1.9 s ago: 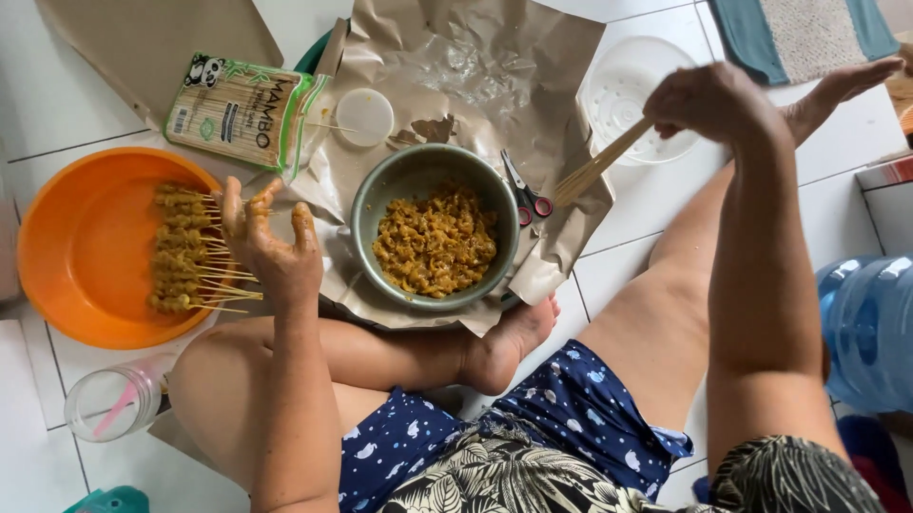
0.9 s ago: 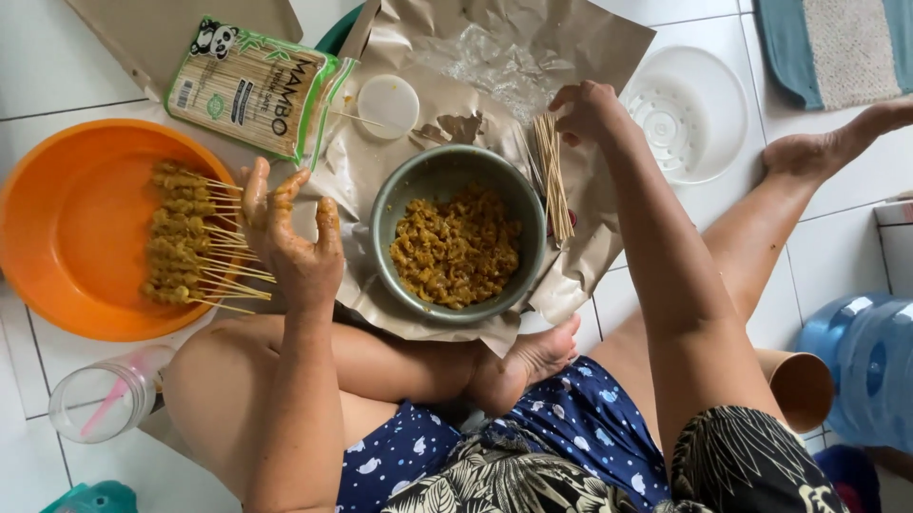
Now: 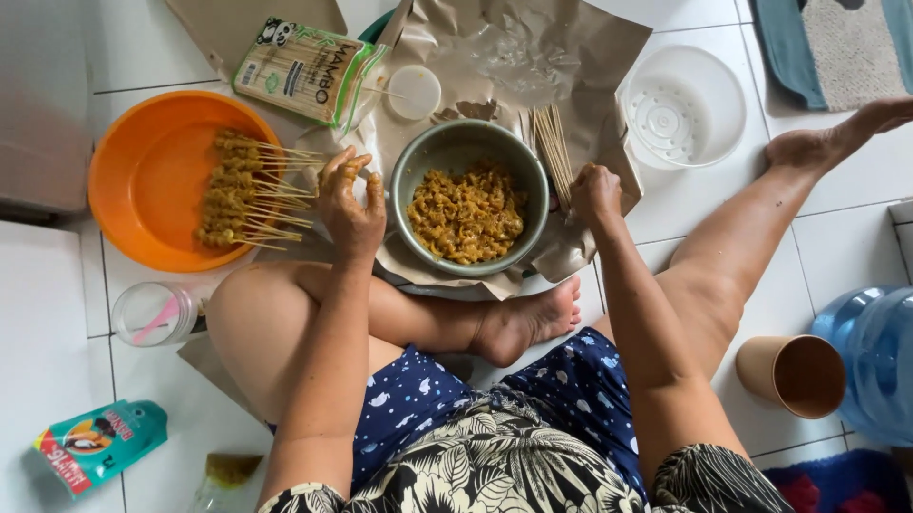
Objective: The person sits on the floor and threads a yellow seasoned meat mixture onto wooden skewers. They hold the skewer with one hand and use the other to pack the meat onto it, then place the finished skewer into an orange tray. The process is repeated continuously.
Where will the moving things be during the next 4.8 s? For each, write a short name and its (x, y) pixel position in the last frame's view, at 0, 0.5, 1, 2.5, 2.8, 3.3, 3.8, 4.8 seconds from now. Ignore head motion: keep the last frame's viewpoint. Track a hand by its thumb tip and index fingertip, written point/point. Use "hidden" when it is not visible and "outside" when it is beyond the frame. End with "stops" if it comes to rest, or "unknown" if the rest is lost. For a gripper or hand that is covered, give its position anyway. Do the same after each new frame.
single wooden skewer: hidden (615, 164) (618, 154) (535, 182) (515, 192) (501, 210) (502, 204) (506, 201)
piece of yellow seasoned meat: hidden hidden (428, 182) (445, 168) (441, 160) (449, 159) (458, 159) (472, 156)
left hand: (374, 173)/(369, 159) (426, 195)/(429, 189) (439, 195)/(437, 189) (450, 167)/(447, 164) (445, 166)/(441, 155) (452, 165)/(449, 155) (464, 163)/(461, 155) (450, 144)/(472, 148)
right hand: (578, 184)/(576, 184) (605, 204)/(601, 208) (609, 198)/(605, 205) (558, 229)/(555, 221) (552, 242)/(545, 227) (541, 245)/(532, 234) stops

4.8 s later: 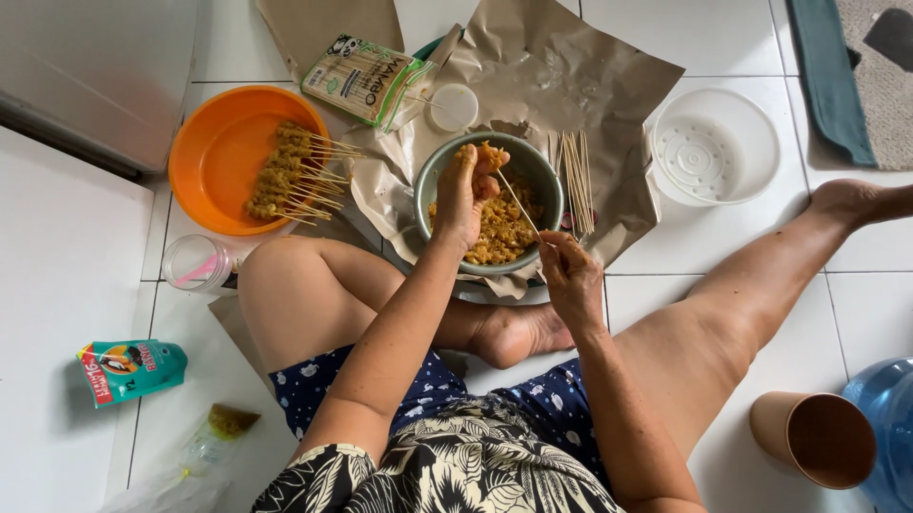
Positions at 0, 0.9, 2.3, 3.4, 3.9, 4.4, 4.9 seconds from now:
piece of yellow seasoned meat: (489, 157) (480, 159) (497, 158) (500, 164) (492, 163) (496, 165) (511, 178)
left hand: (470, 143)/(491, 150) (481, 152)/(484, 156) (474, 155)/(497, 139) (492, 163)/(503, 178) (476, 150)/(504, 150) (495, 163)/(503, 171) (512, 180)/(522, 183)

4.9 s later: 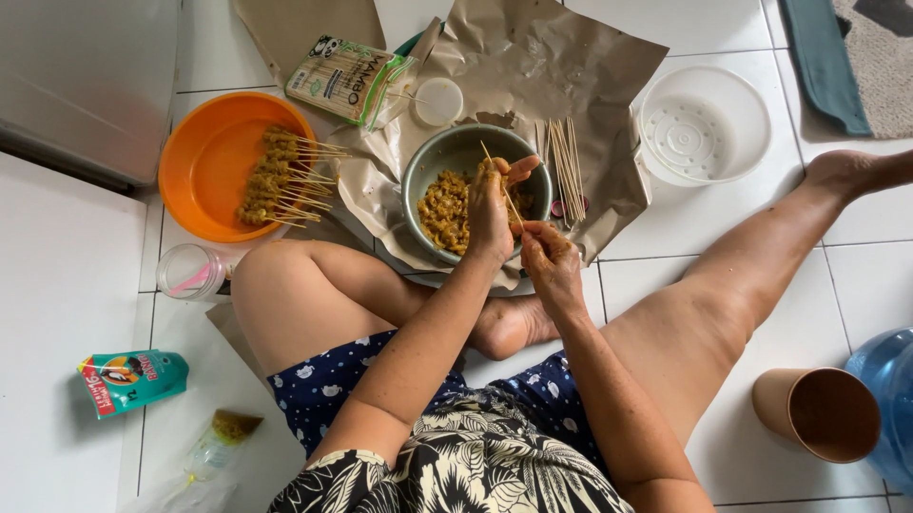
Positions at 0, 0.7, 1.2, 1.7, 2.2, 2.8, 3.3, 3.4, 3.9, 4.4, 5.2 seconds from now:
piece of yellow seasoned meat: (495, 168) (496, 175) (504, 176) (515, 182) (517, 181) (515, 179) (501, 179) (499, 180) (493, 179) (493, 183) (499, 185)
left hand: (496, 170)/(506, 173) (501, 179)/(514, 175) (486, 175)/(504, 158) (516, 186)/(519, 186) (515, 186)/(514, 183) (516, 186)/(517, 179) (510, 178)/(511, 170) (511, 180)/(515, 173) (497, 171)/(514, 175) (501, 179)/(513, 179) (499, 178)/(515, 175)

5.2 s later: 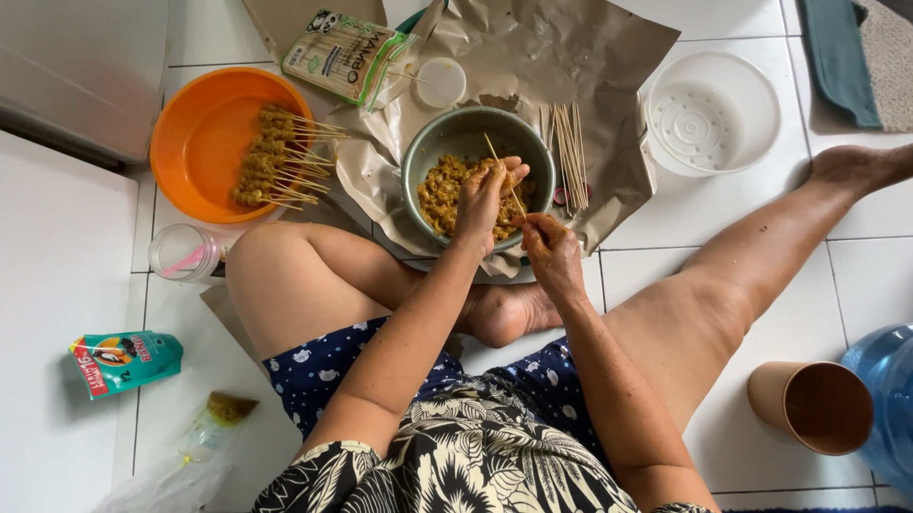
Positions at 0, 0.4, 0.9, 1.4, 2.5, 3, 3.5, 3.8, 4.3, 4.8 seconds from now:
single wooden skewer: (508, 181) (520, 176) (532, 171) (535, 171) (528, 172) (530, 172) (532, 174) (530, 173) stops
piece of yellow seasoned meat: (502, 171) (519, 173) (532, 169) (535, 170) (529, 171) (530, 170) (532, 171) (530, 172) (528, 173) (524, 176)
piece of yellow seasoned meat: hidden hidden hidden hidden (471, 170) (468, 164) (464, 158) (472, 162) (465, 162) (474, 150)
left hand: (502, 164)/(518, 161) (473, 149)/(487, 141) (478, 204)/(474, 199) (483, 197)/(482, 196) (476, 188)/(479, 178) (488, 206)/(483, 197) (477, 172)/(478, 167) (485, 171)/(480, 163) (479, 159)/(478, 167) (481, 159)/(476, 153)
right hand: (526, 226)/(515, 221) (538, 221)/(523, 217) (551, 219)/(537, 215) stops

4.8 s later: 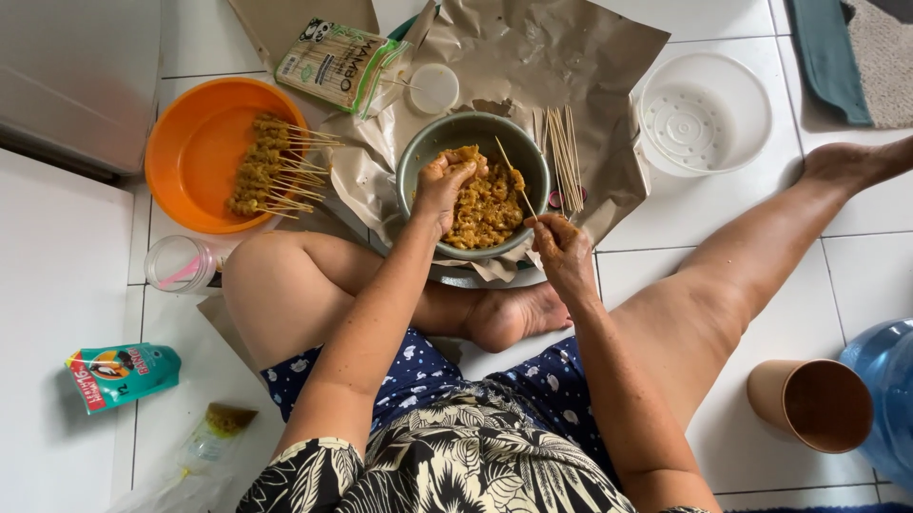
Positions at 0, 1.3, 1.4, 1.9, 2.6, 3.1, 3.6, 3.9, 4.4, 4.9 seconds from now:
single wooden skewer: (518, 181) (498, 188) (500, 190) (503, 190) (496, 192) (496, 193) (496, 195) (491, 195) stops
piece of yellow seasoned meat: (516, 180) (496, 188) (499, 190) (503, 190) (495, 191) (495, 191) (494, 193) stops
left hand: (474, 163)/(469, 158) (470, 147)/(467, 140) (472, 148)/(469, 140) (482, 150)/(479, 143) (458, 137)/(464, 139) (454, 139)/(463, 140) (464, 144)/(467, 128) (460, 144)/(467, 132) (461, 152)/(470, 145) (466, 160)/(476, 152)
right hand: (540, 224)/(526, 222) (531, 233)/(522, 224) (530, 233)/(521, 224) (530, 233)/(519, 224) (524, 233)/(513, 225) (523, 233)/(510, 225) (521, 233)/(508, 225) (517, 235)/(507, 225) (512, 238)/(504, 229) (509, 239)/(500, 229)

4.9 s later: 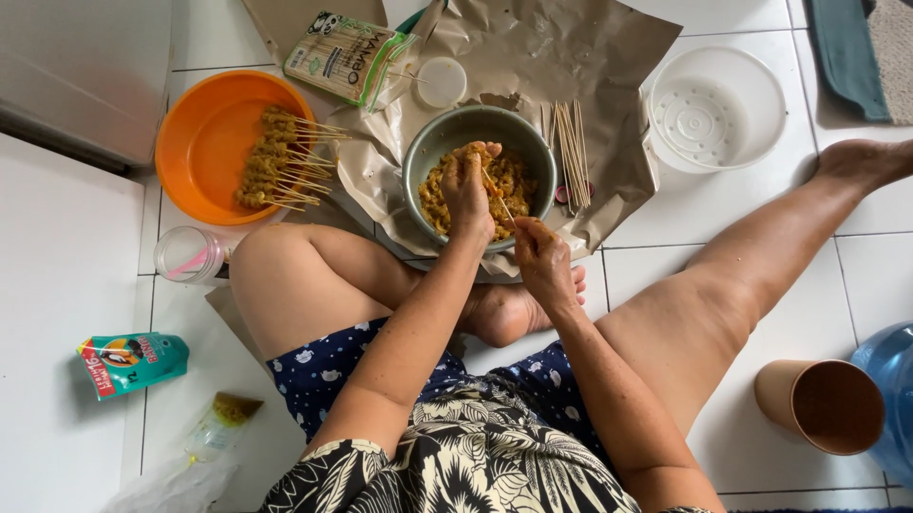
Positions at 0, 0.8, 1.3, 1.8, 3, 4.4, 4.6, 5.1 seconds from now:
single wooden skewer: (496, 192) (499, 183) stops
piece of yellow seasoned meat: (476, 157) (490, 162) (500, 160) (499, 159) (492, 159) stops
left hand: (474, 153)/(484, 145) (486, 158)/(499, 155) (463, 155)/(479, 136) (495, 162)/(504, 151) (500, 156)/(499, 144) (490, 155)/(504, 153) (477, 144)/(489, 130) (478, 154)/(504, 145)
right hand: (516, 234)/(507, 223) (521, 226)/(512, 216) (525, 222)/(510, 216) (527, 222)/(515, 215) (532, 219)/(526, 208) (527, 220)/(521, 211) stops

